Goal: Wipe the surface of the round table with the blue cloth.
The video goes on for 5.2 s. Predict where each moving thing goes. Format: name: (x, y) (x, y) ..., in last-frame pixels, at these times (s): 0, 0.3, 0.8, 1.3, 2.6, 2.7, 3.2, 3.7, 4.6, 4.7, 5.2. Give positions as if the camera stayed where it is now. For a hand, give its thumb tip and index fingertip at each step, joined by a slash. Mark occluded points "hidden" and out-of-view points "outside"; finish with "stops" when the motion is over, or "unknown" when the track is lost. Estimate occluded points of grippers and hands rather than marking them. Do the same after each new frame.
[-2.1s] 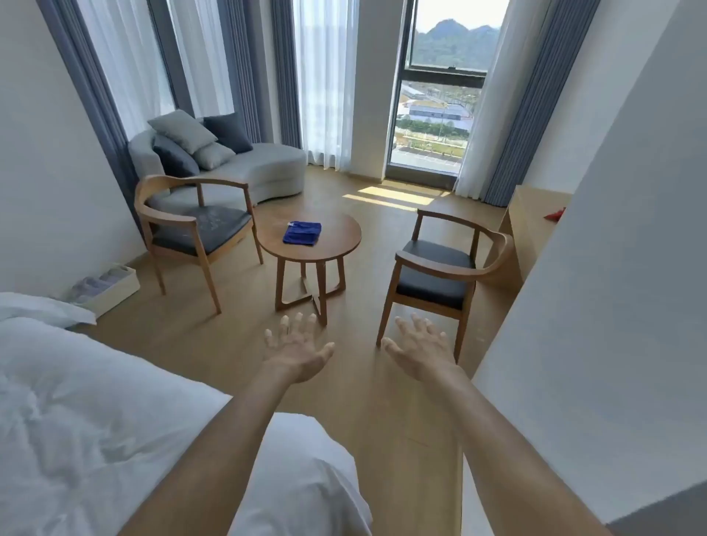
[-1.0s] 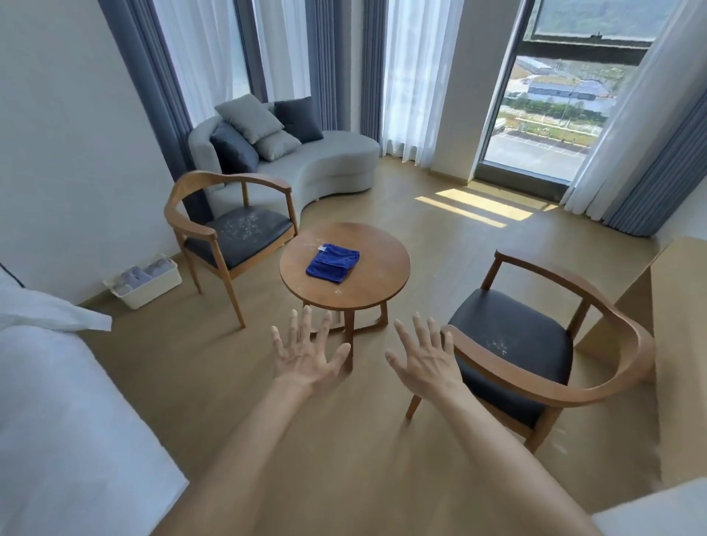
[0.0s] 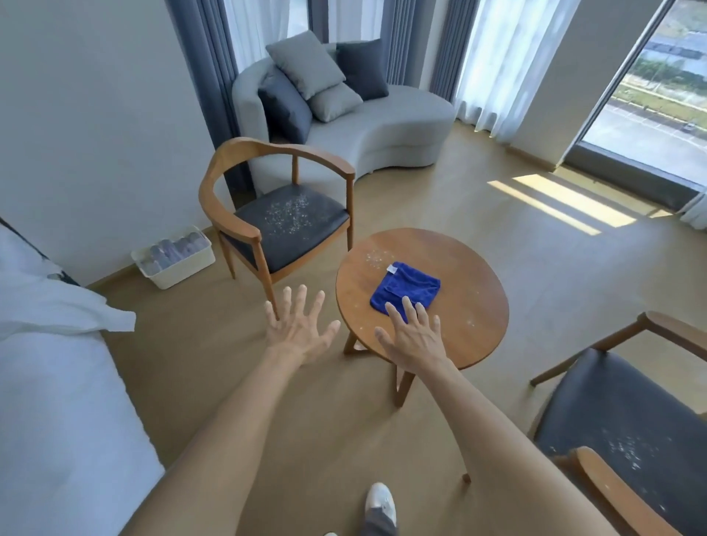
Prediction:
blue cleaning cloth: (405, 291) (405, 291) (405, 291) (405, 291) (397, 300) (398, 301) (400, 307) (437, 315) (422, 343) (451, 342) (449, 287)
left hand: (337, 318)/(320, 286) (366, 273)/(356, 249) (389, 247)/(385, 231) (400, 258)/(403, 249) (388, 288)/(397, 281) (388, 288)/(397, 281) (386, 274)/(395, 270) (416, 284)/(426, 277) stops
right hand: (377, 325)/(389, 299) (398, 288)/(411, 272) (412, 265)/(424, 257) (422, 277)/(431, 269) (412, 300)/(411, 288) (409, 301)/(403, 286) (385, 307)/(392, 292) (428, 305)/(439, 298) (422, 338)/(419, 327) (448, 338)/(450, 320) (443, 282)/(450, 273)

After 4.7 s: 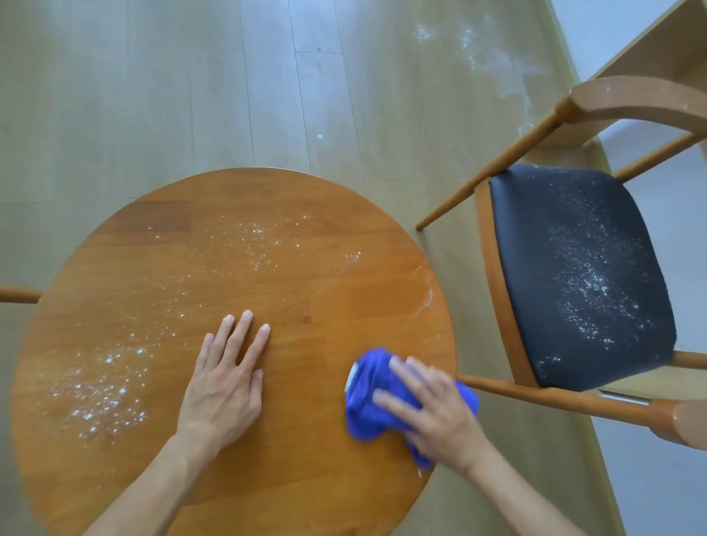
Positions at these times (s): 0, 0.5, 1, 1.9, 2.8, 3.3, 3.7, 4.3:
blue cleaning cloth: (403, 404) (301, 292) (403, 339) (370, 457) (406, 350) (346, 380) (299, 367) (356, 225)
left hand: (256, 369)/(259, 327) (256, 372)/(255, 328) (253, 368)/(252, 328) (254, 371)/(252, 325) (264, 376)/(253, 329) (265, 378)/(249, 335) (231, 403)/(234, 377) (255, 389)/(236, 349)
right hand: (397, 411)/(377, 386) (290, 310)/(283, 279) (394, 348)/(380, 325) (370, 461)/(350, 442) (392, 355)/(394, 325) (319, 404)/(321, 363) (279, 385)/(258, 367) (334, 226)/(347, 201)

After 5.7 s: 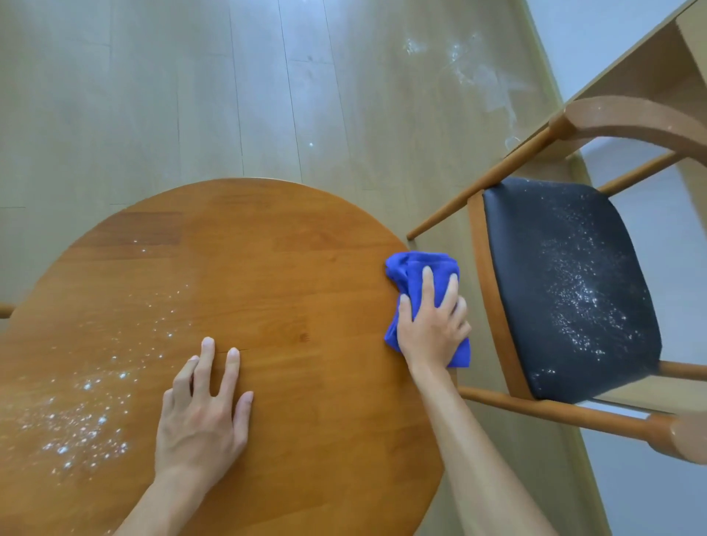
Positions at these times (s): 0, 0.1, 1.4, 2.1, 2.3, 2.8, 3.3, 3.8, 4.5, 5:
blue cleaning cloth: (426, 306) (399, 288) (392, 490) outside (402, 416) (293, 457) (246, 426) (259, 399) (133, 287) (175, 254)
left hand: (250, 394)/(232, 365) (251, 392)/(231, 362) (261, 406)/(241, 356) (260, 404)/(243, 354) (260, 405)/(243, 355) (236, 383)/(231, 348) (273, 421)/(236, 380) (290, 421)/(286, 366) (183, 278)/(147, 242) (207, 259)/(189, 219)
right hand: (404, 297)/(429, 273) (374, 289)/(394, 262) (386, 510)/(375, 476) outside (396, 430)/(387, 400) (255, 515)/(274, 427) (336, 389)/(332, 351) (341, 389)/(348, 349) (341, 387)/(350, 346) (338, 376)/(348, 342)

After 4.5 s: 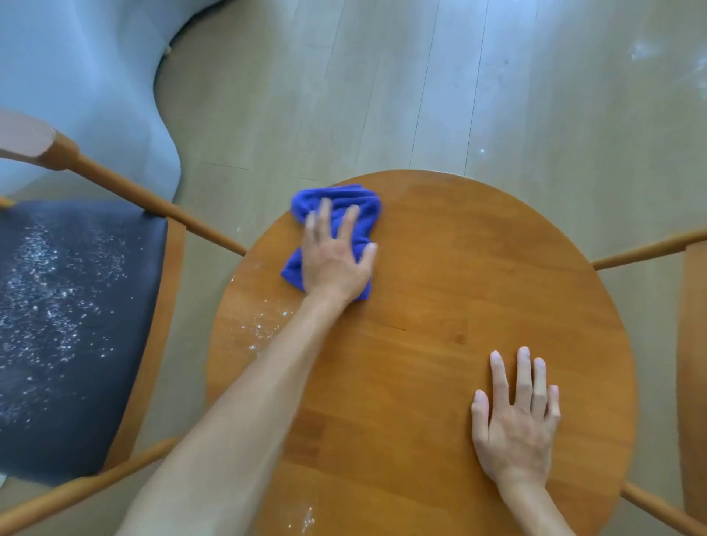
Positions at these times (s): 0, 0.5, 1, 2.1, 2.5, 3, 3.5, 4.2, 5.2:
blue cleaning cloth: (333, 240) (367, 221) (282, 404) (435, 429) (489, 413) (261, 497) (370, 427) (468, 481) (433, 504)
left hand: (371, 243)/(351, 206) (392, 232)/(386, 193) (318, 414)/(304, 376) (470, 457)/(473, 416) (494, 460)/(523, 426) (292, 505)/(272, 470) (392, 450)/(396, 411) (418, 425)/(412, 383) (333, 387)/(332, 347)
right hand: (486, 392)/(503, 355) (490, 380)/(503, 350) (487, 386)/(499, 350) (553, 399)/(532, 361) (581, 408)/(562, 370) (526, 402)/(550, 365) (551, 408)/(542, 366) (458, 457)/(483, 416) (392, 489)/(405, 449)

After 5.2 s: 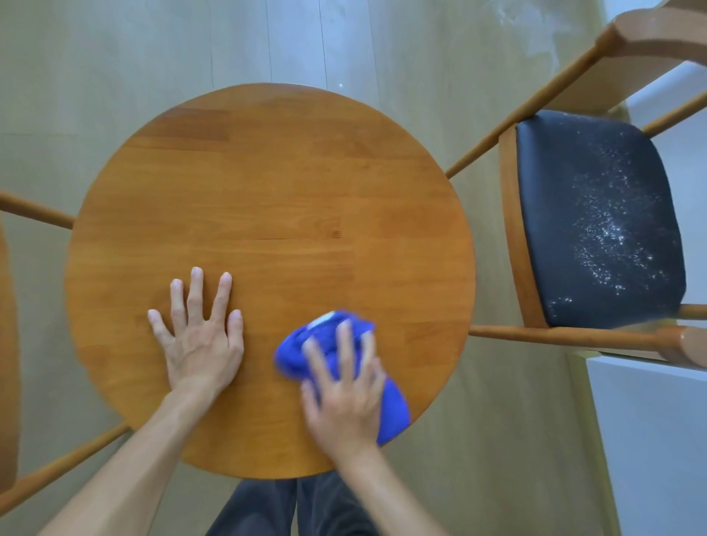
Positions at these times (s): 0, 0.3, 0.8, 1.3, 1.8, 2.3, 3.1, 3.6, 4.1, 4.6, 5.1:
blue cleaning cloth: (344, 374) (372, 401) (391, 259) (447, 227) (175, 152) (420, 141) (222, 434) (257, 318) (354, 390) (374, 251) (417, 300)
left hand: (231, 314)/(219, 277) (233, 314)/(219, 278) (236, 316)/(223, 280) (238, 268)/(216, 249) (230, 273)/(210, 258) (241, 276)/(217, 245) (77, 294)/(70, 268) (70, 297)/(66, 271) (202, 291)/(182, 257) (221, 306)/(197, 260) (203, 298)/(191, 262)
right hand: (307, 377)/(310, 340) (352, 420)/(336, 403) (362, 253)/(375, 221) (424, 218)/(451, 196) (152, 167)/(142, 130) (400, 128)/(422, 112) (222, 460)/(192, 456) (218, 320)/(236, 285) (345, 410)/(334, 386) (347, 241)/(374, 221) (406, 315)/(399, 286)

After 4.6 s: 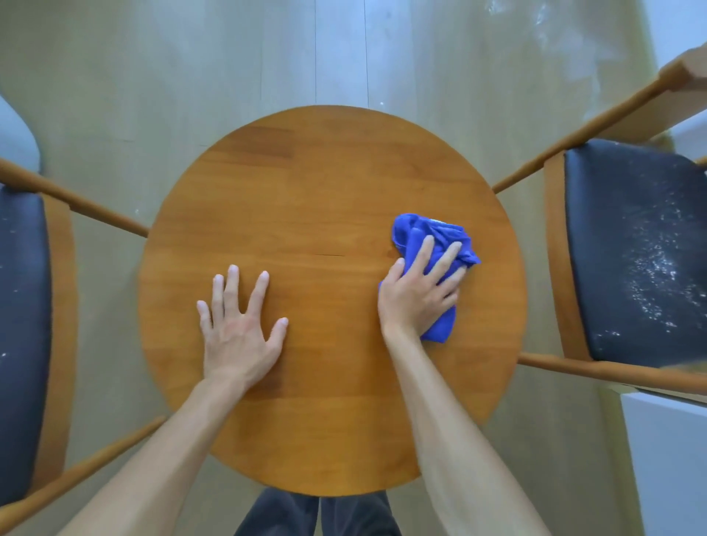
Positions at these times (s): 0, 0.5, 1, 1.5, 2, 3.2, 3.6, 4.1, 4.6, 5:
blue cleaning cloth: (430, 271) (469, 323) (311, 177) (415, 158) (380, 202) (333, 281) (274, 349) (458, 300) (469, 353) (263, 368)
left hand: (280, 315)/(261, 270) (262, 306)/(253, 271) (263, 298)/(253, 271) (263, 297)/(253, 267) (267, 300)/(251, 262) (214, 297)/(215, 260) (208, 294)/(206, 261) (247, 296)/(241, 267) (243, 299)/(242, 268) (205, 300)/(214, 272)
right hand: (404, 260)/(430, 242) (457, 337)/(452, 307) (276, 181)/(297, 148) (399, 175)/(406, 143) (337, 200)/(373, 177) (293, 288)/(323, 256) (267, 378)/(251, 352) (449, 317)/(450, 291) (437, 347)/(464, 332) (222, 381)/(237, 347)

